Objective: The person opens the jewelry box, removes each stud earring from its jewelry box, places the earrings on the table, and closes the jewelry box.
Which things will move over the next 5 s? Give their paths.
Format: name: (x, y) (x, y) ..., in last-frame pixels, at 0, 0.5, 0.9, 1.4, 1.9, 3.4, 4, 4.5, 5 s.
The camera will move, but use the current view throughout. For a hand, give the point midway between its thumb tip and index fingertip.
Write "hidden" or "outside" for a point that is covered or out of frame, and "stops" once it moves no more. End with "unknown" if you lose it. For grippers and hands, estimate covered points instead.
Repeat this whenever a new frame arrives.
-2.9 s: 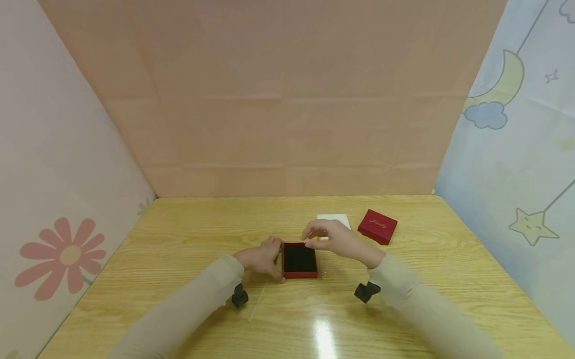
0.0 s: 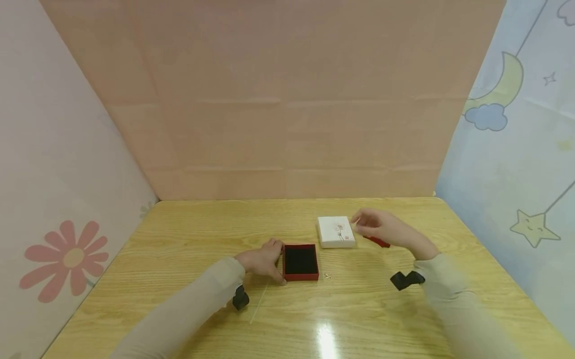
red jewelry box base with black lining: (300, 262) (300, 262) (300, 262) (300, 262) (300, 262) (289, 256) (281, 244) stops
red jewelry box lid with gold lettering: (378, 240) (374, 227) (370, 214) (302, 246) (297, 259) (290, 241) (282, 232) (282, 236) (284, 231)
left hand: (289, 270) (290, 269) (290, 270) (290, 270) (289, 270) (285, 249) (280, 241) (278, 244) (275, 240)
right hand: (358, 229) (378, 227) (374, 215) (303, 247) (297, 262) (291, 243) (284, 235) stops

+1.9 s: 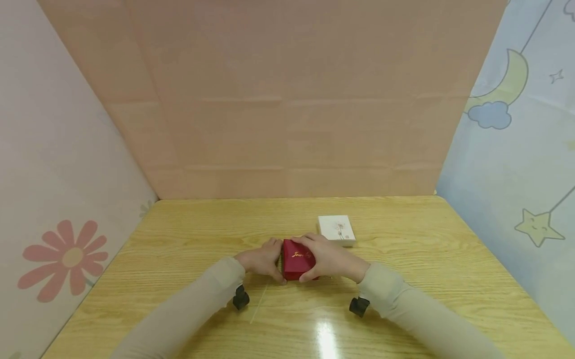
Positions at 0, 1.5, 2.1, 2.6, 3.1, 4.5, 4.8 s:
red jewelry box base with black lining: (297, 275) (290, 255) (282, 244) (284, 248) (284, 248) hidden hidden
red jewelry box lid with gold lettering: (298, 258) (291, 240) (283, 231) (283, 235) (285, 230) stops
left hand: (291, 270) (286, 249) (280, 241) (279, 244) (276, 239) (331, 235) (330, 236)
right hand: (298, 261) (292, 243) (285, 234) (283, 238) (283, 234) (342, 229) (343, 231)

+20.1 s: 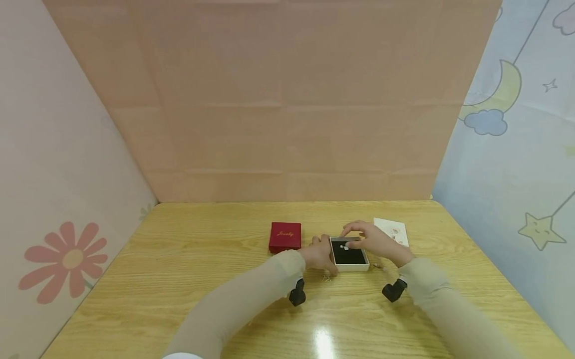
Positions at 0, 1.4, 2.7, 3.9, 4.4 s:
white pearl stud earring: (345, 247) (351, 236) (380, 265) (383, 269) (383, 269)
right hand: (350, 243) (355, 237) (383, 265) (381, 258) (390, 223)

